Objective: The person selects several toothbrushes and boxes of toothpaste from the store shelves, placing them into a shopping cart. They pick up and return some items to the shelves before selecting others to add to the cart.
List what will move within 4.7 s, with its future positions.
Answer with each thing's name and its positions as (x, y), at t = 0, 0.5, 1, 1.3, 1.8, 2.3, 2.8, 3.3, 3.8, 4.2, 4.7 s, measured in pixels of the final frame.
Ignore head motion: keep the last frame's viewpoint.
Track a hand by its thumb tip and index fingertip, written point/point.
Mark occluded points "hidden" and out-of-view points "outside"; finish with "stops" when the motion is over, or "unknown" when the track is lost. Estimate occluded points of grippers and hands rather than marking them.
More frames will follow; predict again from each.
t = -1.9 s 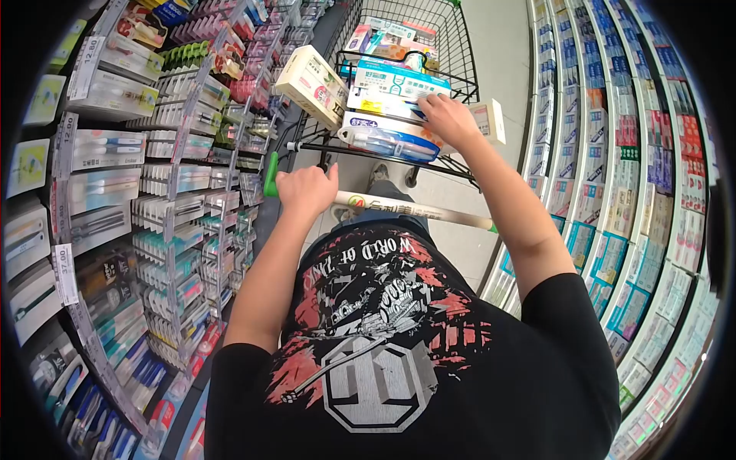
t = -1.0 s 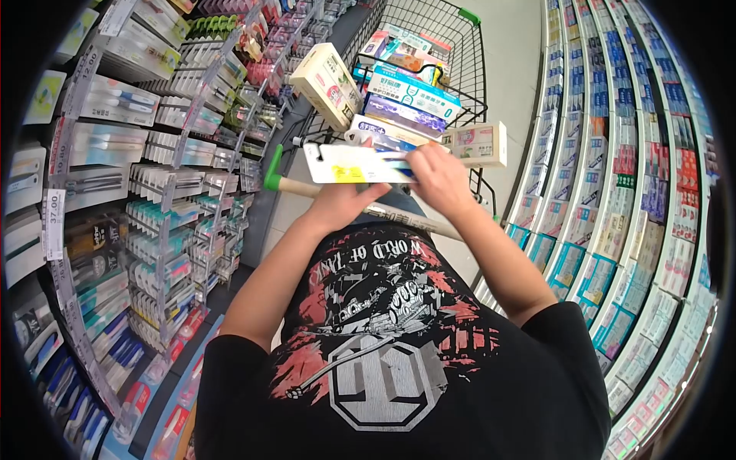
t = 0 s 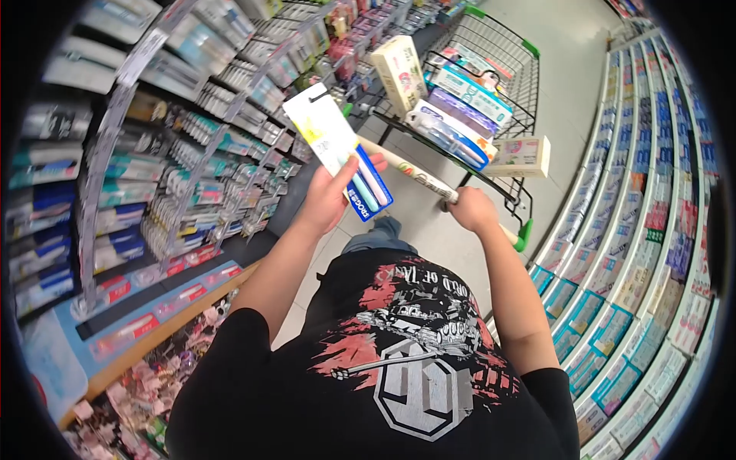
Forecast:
shopping cart with green trim: (462, 121) (449, 134) (446, 144) (447, 142) (442, 143) (439, 141) (438, 141) (434, 144) (427, 145) stops
white and blue toothbrush pack with yellow label: (337, 149) (262, 223) (189, 266) (158, 271) (124, 261) (131, 247) (127, 253) (126, 249) (124, 244) (123, 233) (117, 228)
left hand: (352, 157)/(365, 148) (276, 238)/(287, 226) (194, 272)/(201, 259) (165, 273)/(160, 264) (135, 264)/(130, 257) (142, 254)/(139, 247) (134, 255)/(131, 249) (132, 252)/(129, 245) (127, 246)/(127, 240) (125, 234)/(121, 230) (131, 234)/(124, 237)
right hand: (451, 206)/(456, 204) (450, 225)/(456, 221) (431, 245)/(447, 246) (428, 249)/(441, 246) (426, 250)/(439, 247) (421, 246)/(436, 245) (418, 244)/(431, 244) (408, 249)/(422, 250) (402, 253)/(418, 253) stops

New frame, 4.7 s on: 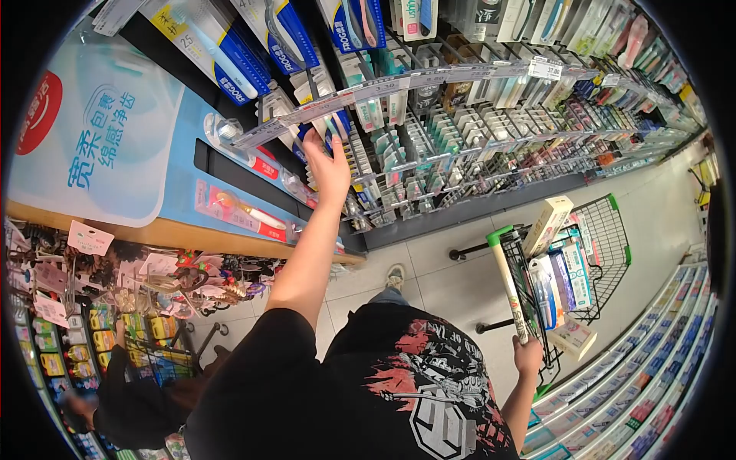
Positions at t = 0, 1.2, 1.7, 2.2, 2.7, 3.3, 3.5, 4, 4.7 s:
shopping cart with green trim: (561, 276) (545, 305) (538, 319) (540, 319) (544, 321) (563, 323) (564, 319) (573, 320) (595, 312)
rounded clear and blue toothbrush pack: (544, 293) (544, 293) (492, 317) (492, 318) (512, 323) (549, 354) (548, 355) (547, 365) (570, 358)
left hand: (336, 138)/(317, 130) (493, 266)/(477, 262) (487, 275)/(470, 269) (488, 276)/(471, 268) (493, 279)/(474, 272) (517, 286)/(498, 277) (521, 285)/(504, 270) (537, 276)/(519, 267) (569, 267)/(552, 261)
right hand: (516, 338)/(522, 343) (483, 370)/(488, 377) (515, 349)/(532, 342) (520, 351)/(528, 348) (537, 359)/(535, 357) (554, 387)/(551, 380) (552, 381)/(559, 376) (547, 383)/(552, 388) (573, 374)/(575, 381)

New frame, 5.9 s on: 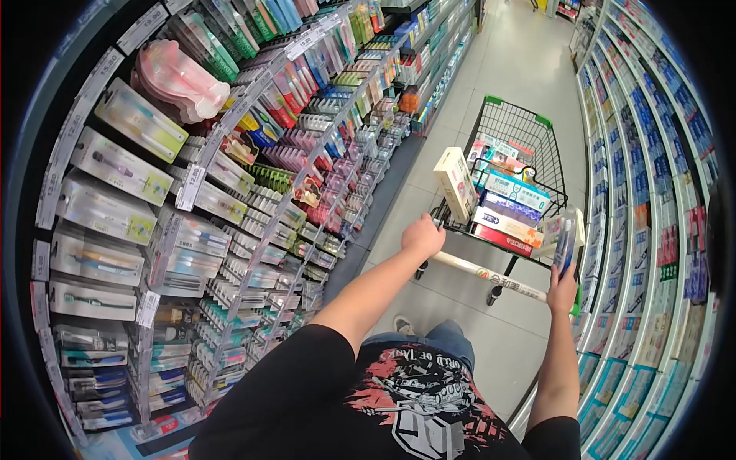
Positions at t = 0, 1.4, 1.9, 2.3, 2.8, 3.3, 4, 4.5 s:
shopping cart with green trim: (508, 201) (502, 123) (497, 112) stops
rounded clear and blue toothbrush pack: (563, 244) (561, 154) (451, 99) (427, 98) (402, 80) (342, 54) (342, 52) (328, 44)
left hand: (441, 229)/(425, 225) (455, 144)/(439, 139) (435, 77)/(440, 77) (402, 77)/(406, 81) (384, 64)/(381, 61) (336, 42)/(329, 42) stops
right hand: (556, 265)/(567, 263) (555, 169)/(566, 165) (462, 130)/(460, 120) (444, 121)/(448, 116) (423, 111)/(429, 102) (461, 148)/(460, 148) (462, 151)/(465, 157) (463, 154)/(467, 161)

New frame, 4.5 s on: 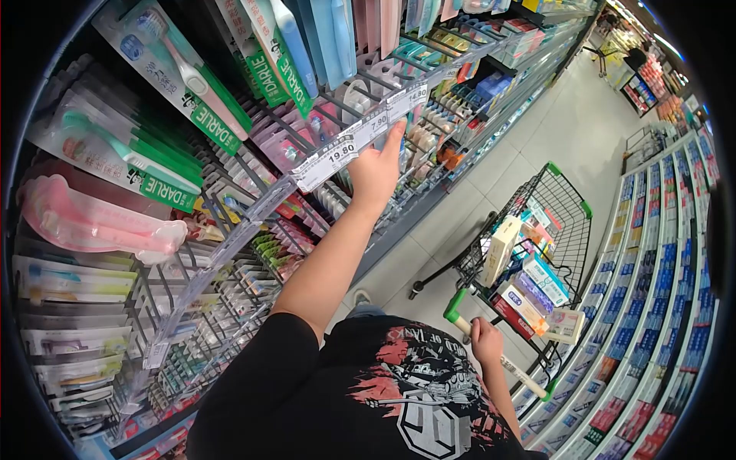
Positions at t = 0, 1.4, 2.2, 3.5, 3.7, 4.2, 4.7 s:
shopping cart with green trim: (534, 274) (533, 277) (532, 277) (538, 295) (538, 301) (513, 326) (481, 360)
rounded clear and blue toothbrush pack: (385, 129) (372, 107) (368, 111) hidden hidden hidden hidden
left hand: (403, 127)/(390, 115) (390, 120)/(373, 111) (394, 175)/(365, 155) (476, 365)/(468, 357) (487, 378)/(459, 366) (459, 401)/(433, 381) (412, 429)/(390, 407)
right hand: (475, 322)/(475, 326) (476, 321)/(476, 329) (476, 321)/(478, 329) (547, 391)/(548, 392) (534, 397)/(538, 397) (500, 426)/(505, 420) (467, 448)/(470, 442)

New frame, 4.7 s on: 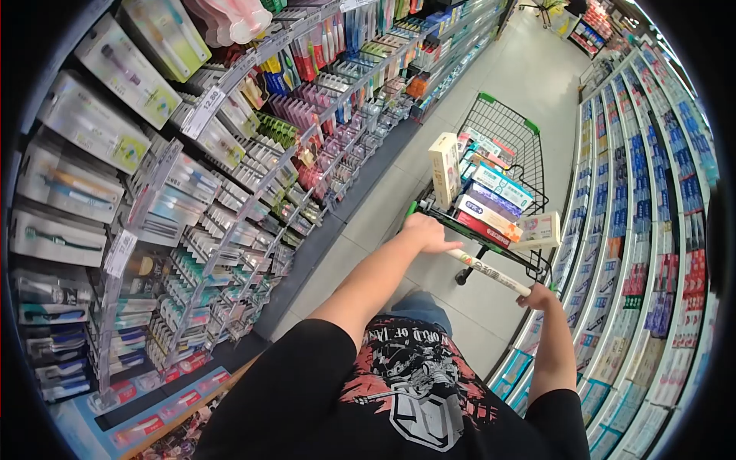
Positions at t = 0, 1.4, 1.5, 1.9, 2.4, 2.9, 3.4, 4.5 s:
shopping cart with green trim: (495, 195) (517, 351) (517, 356) (506, 384) (501, 412) (503, 417) (527, 412) (565, 375)
left hand: (461, 246)/(429, 241) (443, 384)/(417, 375) (441, 393)/(416, 384) (434, 420)/(411, 411) (432, 445)/(410, 435) (441, 456)/(421, 449) (460, 447)/(442, 443) (514, 396)/(500, 396)
right hand: (521, 303)/(521, 298) (510, 411)/(510, 407) (506, 418)/(506, 415) (496, 443)/(496, 442) outside outside outside (543, 435)/(541, 433)

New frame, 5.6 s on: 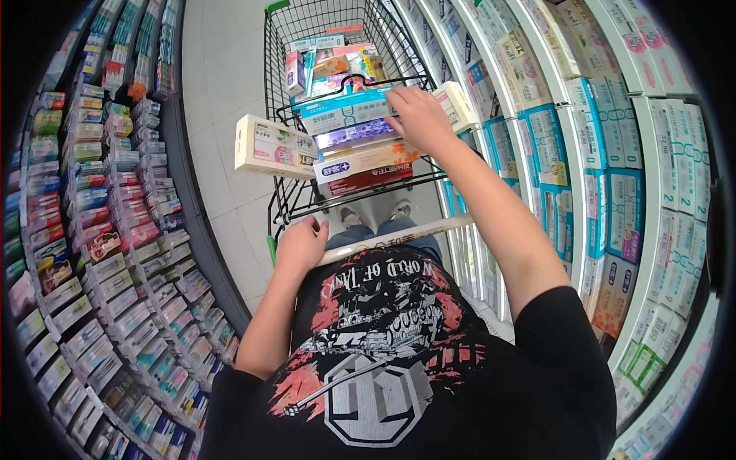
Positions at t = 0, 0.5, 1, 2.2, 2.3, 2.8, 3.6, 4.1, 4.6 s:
shopping cart with green trim: (347, 129) (352, 129) (362, 127) (372, 120) (370, 119) (370, 119) (374, 128) (368, 121) (368, 122)
teal and white toothpaste box: (351, 110) (343, 111) (329, 114) (600, 116) (599, 113) (595, 114) (607, 110) (602, 109) (596, 114)
left hand: (326, 224)/(316, 233) (319, 222)/(311, 228) (317, 212)/(316, 221) (339, 240)/(326, 244) (339, 239)/(326, 242) stops
right hand: (387, 118)/(393, 100) (379, 120)/(384, 96) (382, 134)/(389, 103) (609, 159)/(624, 169) (609, 154)/(626, 162) (610, 154)/(624, 159) (586, 89)/(581, 77) (586, 85)/(581, 82) (598, 106)/(609, 93)

